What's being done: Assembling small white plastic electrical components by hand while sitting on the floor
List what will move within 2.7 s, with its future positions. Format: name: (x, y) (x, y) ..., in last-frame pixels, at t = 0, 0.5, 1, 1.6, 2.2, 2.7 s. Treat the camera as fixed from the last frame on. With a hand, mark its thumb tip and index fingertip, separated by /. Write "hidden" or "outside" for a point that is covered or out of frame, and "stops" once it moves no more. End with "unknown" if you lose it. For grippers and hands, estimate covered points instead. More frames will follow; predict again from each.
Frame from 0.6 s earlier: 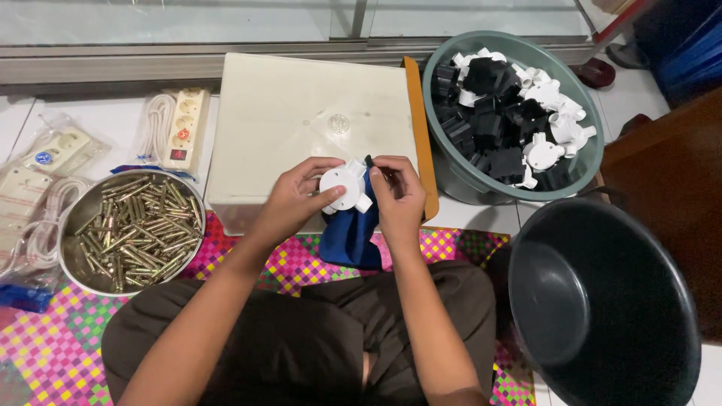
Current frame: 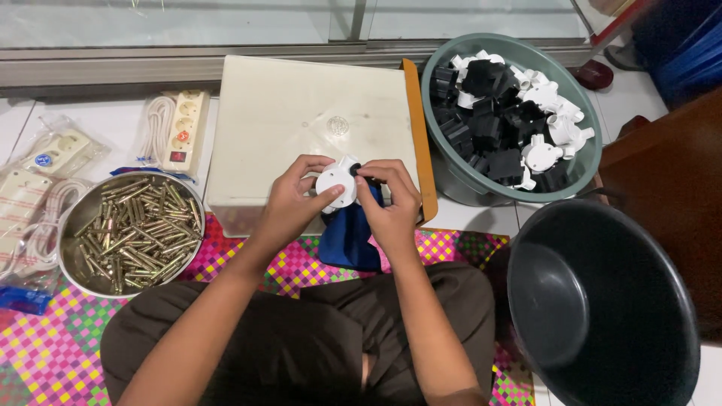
white round plastic junction box: (337, 186) (344, 189) (349, 194) (335, 183) (325, 177) (333, 180)
left hand: (341, 191)/(332, 163) (344, 195)/(339, 164) (349, 205)/(346, 173) (338, 183)/(323, 161) (339, 188)/(320, 165) (344, 191)/(331, 164)
right hand: (356, 175)/(358, 173) (372, 173)/(371, 167) (374, 173)/(372, 163) (367, 171)/(365, 165) (339, 179)/(343, 170) (353, 176)/(349, 165)

